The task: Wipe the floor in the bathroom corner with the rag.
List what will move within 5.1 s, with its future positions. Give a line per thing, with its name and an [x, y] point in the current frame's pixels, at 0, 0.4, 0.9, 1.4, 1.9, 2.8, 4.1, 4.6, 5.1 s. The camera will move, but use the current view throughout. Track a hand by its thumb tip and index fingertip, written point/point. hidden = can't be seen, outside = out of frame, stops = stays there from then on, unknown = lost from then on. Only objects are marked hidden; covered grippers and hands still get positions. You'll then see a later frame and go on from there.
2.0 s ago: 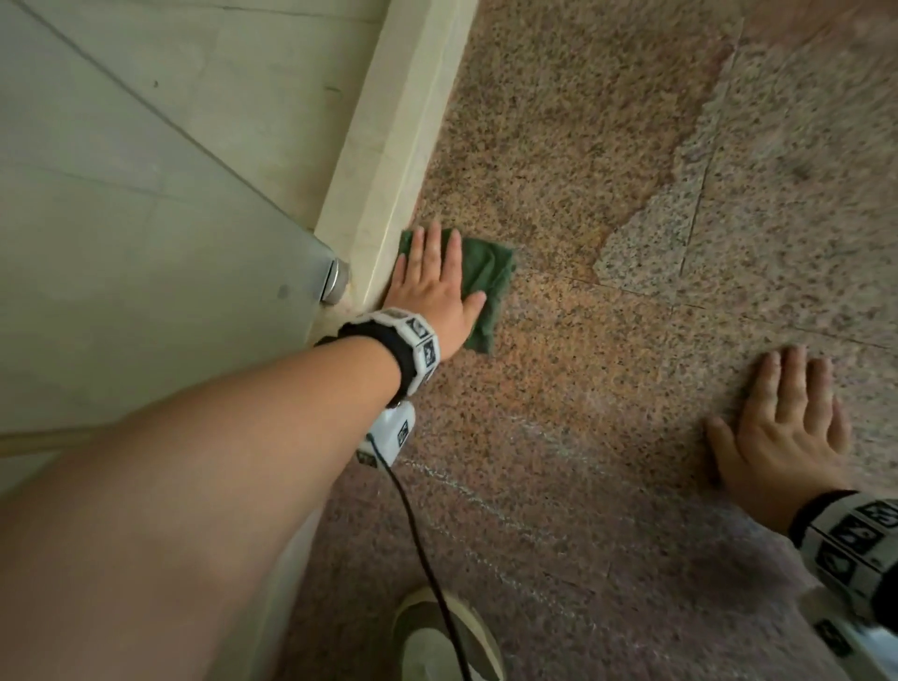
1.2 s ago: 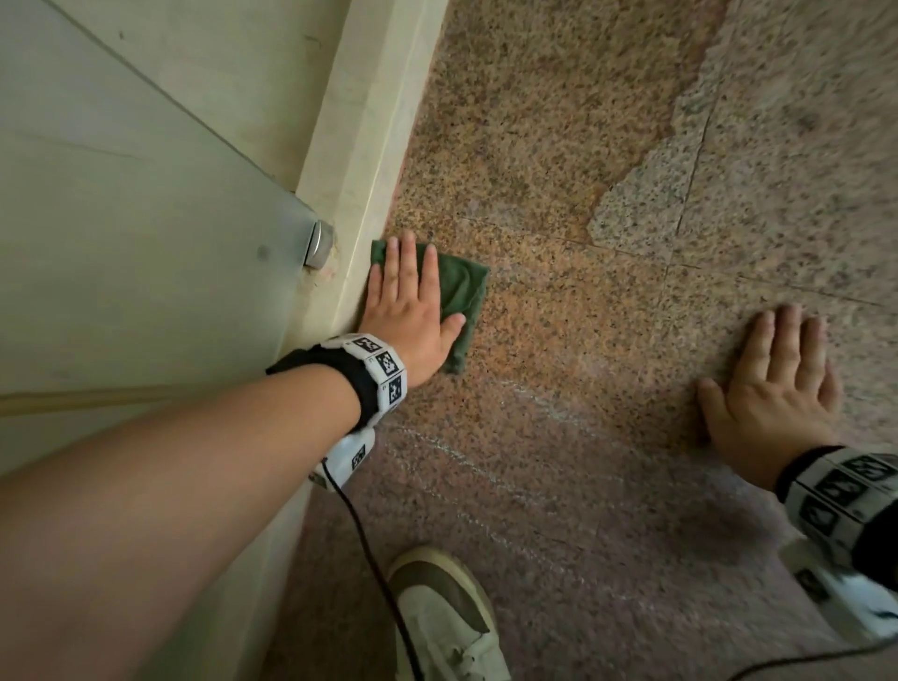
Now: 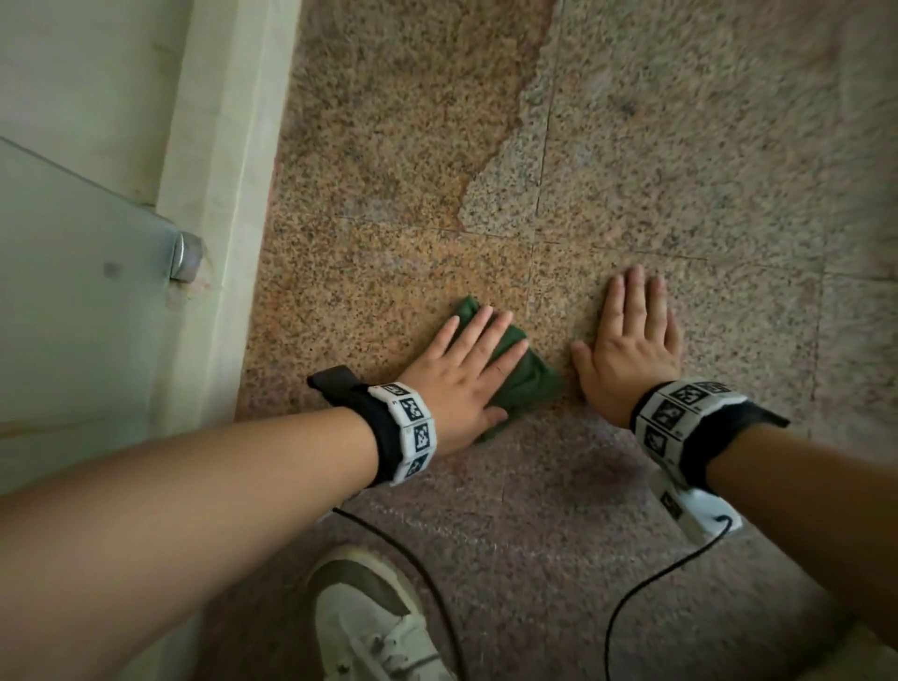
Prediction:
green rag: [495, 368] [467, 363] [463, 378] [510, 379] [624, 374] [653, 368] outside [718, 394] [673, 383]
left hand: [509, 408]/[520, 332] [491, 419]/[490, 343] [432, 441]/[427, 308] [440, 442]/[448, 308] [487, 428]/[502, 300] [573, 403]/[591, 285] [591, 409]/[590, 281] stops
right hand: [572, 338]/[619, 279] [572, 336]/[618, 277] [432, 394]/[429, 326] [480, 412]/[482, 343] [578, 391]/[607, 325] [598, 377]/[644, 322] [895, 414]/outside [680, 405]/[723, 345] [616, 387]/[676, 334]

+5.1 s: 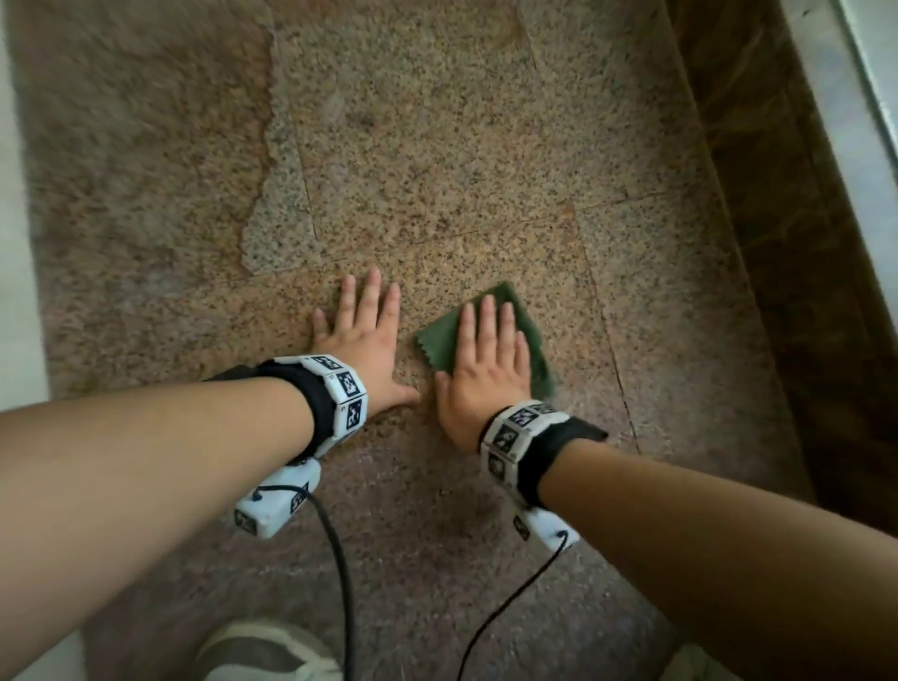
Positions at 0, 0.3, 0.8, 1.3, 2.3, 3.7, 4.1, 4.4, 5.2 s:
green rag: [487, 347] [602, 321] [507, 375] [625, 302] [507, 382] [505, 383] [669, 313] [535, 352] [623, 348]
right hand: [441, 369]/[475, 304] [571, 330]/[601, 278] [463, 396]/[494, 331] [578, 307]/[622, 259] [458, 414]/[474, 344] [472, 408]/[477, 338] [635, 309]/[684, 265] [499, 365]/[536, 308] [584, 347]/[641, 309]

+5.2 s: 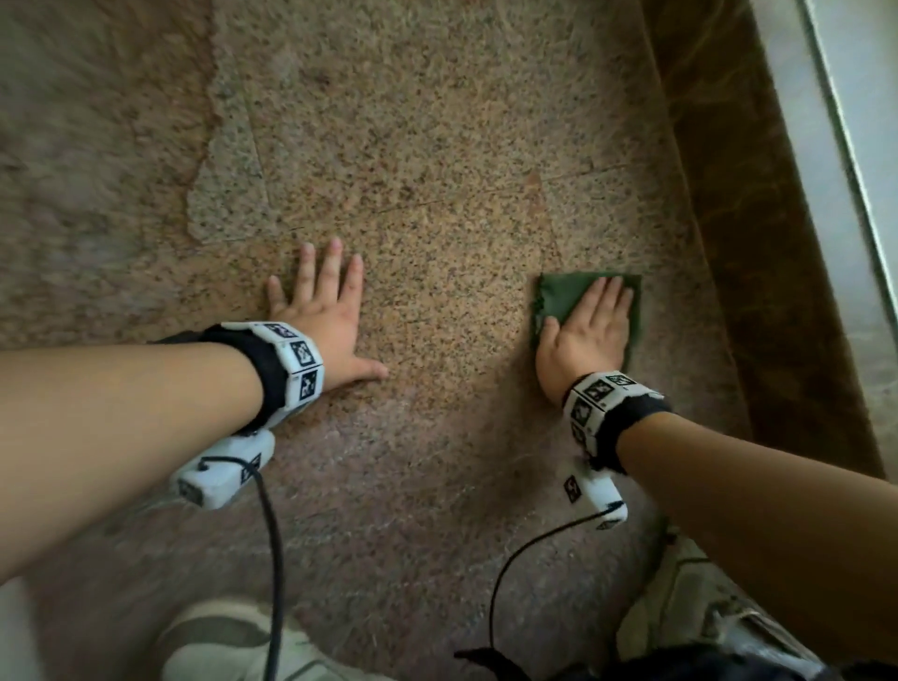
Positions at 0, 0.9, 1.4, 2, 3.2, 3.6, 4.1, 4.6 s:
green rag: [586, 320] [486, 340] [317, 389] [347, 393] [107, 450] [251, 418] [81, 488] [272, 438]
left hand: [395, 372]/[353, 255] [297, 373]/[274, 264] [227, 357]/[238, 275] [349, 409]/[364, 342] [130, 460]/[75, 407] [280, 449]/[248, 381] [117, 493]/[50, 453] [289, 483]/[277, 402]
right hand: [549, 319]/[604, 282] [451, 356]/[486, 296] [303, 436]/[302, 360] [399, 373]/[413, 296] [389, 379]/[417, 302] stops

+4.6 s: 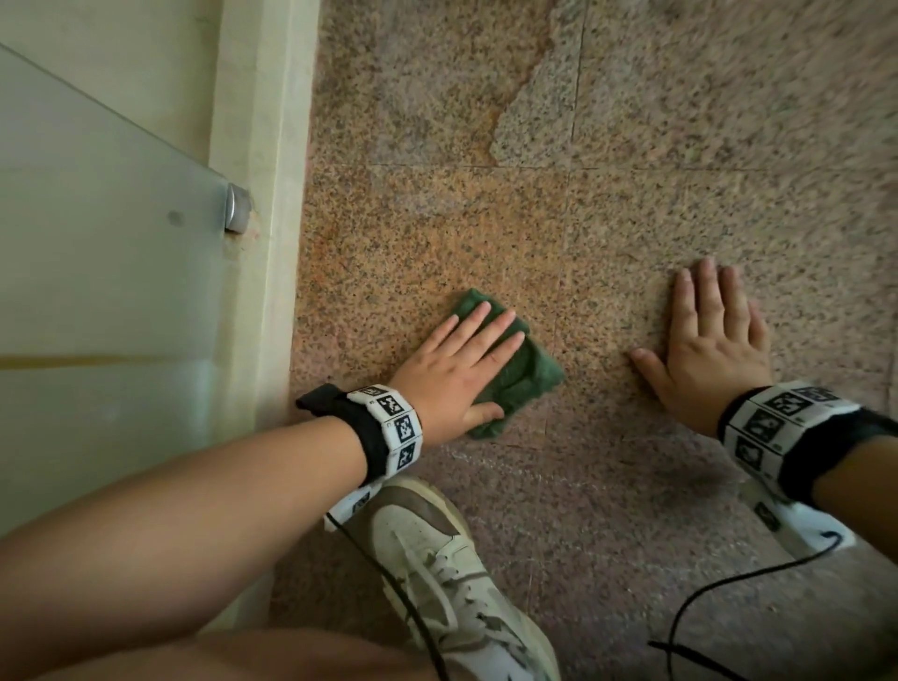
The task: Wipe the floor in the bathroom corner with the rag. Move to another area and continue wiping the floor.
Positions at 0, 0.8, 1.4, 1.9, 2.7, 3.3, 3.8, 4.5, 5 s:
green rag: [498, 362] [541, 392] [472, 360] [452, 370] [518, 357] [446, 330] [520, 345] [508, 344] [508, 344]
left hand: [499, 408]/[514, 332] [539, 449]/[574, 370] [474, 412]/[511, 333] [451, 413]/[473, 337] [525, 411]/[550, 334] [482, 369]/[461, 292] [548, 390]/[565, 308] outside unknown
right hand: [634, 344]/[687, 274] [632, 344]/[687, 273] [633, 346]/[683, 274] [635, 345]/[683, 276] [632, 344]/[685, 277] [634, 341]/[685, 273] [630, 343]/[684, 269] outside unknown

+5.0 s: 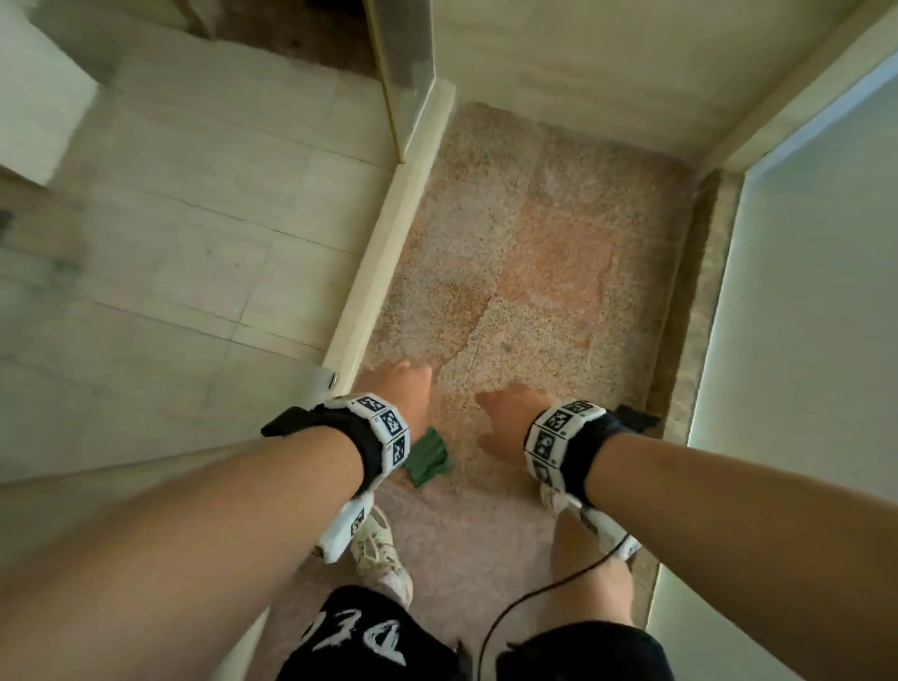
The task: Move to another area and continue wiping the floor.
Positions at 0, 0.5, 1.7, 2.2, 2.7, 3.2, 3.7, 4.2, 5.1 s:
green rag: [425, 456] [425, 456] [425, 456] [425, 456] [423, 464] [422, 459] [418, 465] [446, 507] [399, 487]
left hand: [410, 398]/[419, 385] [353, 476]/[336, 447] [569, 625]/[543, 637] [475, 570]/[460, 591] [451, 492]/[438, 533] [454, 471]/[443, 518] [450, 477]/[446, 523] [463, 493]/[465, 536] [459, 489]/[464, 539]
right hand: [480, 434]/[482, 398] [423, 398]/[387, 366] [453, 536]/[415, 552] [416, 536]/[399, 555] [435, 470]/[418, 480] [438, 468]/[413, 479] [431, 470]/[404, 477] [462, 504]/[439, 525] [413, 486]/[389, 500]

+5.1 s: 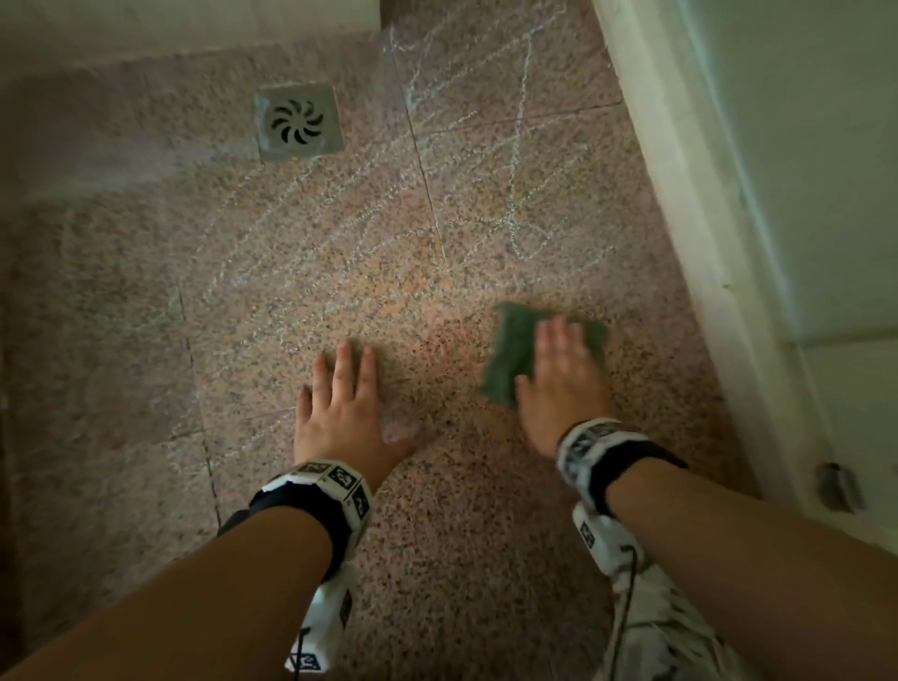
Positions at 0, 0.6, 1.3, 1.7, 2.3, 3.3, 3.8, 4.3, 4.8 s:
green rag: [543, 357] [454, 342] [458, 300] [538, 316] [580, 317] [625, 278] [455, 417] [386, 269] [434, 421]
left hand: [429, 428]/[362, 339] [425, 401]/[355, 314] [414, 397]/[349, 305] [407, 404]/[348, 307] [407, 406]/[349, 309] [410, 404]/[349, 308] [409, 399]/[349, 308] [383, 389]/[317, 315] [382, 401]/[319, 316]
right hand: [517, 374]/[546, 323] [426, 362]/[452, 302] [428, 326]/[459, 265] [512, 343]/[545, 281] [547, 337]/[606, 295] [589, 283]/[648, 260] [443, 466]/[441, 387] [368, 297]/[380, 236] [422, 467]/[437, 399]

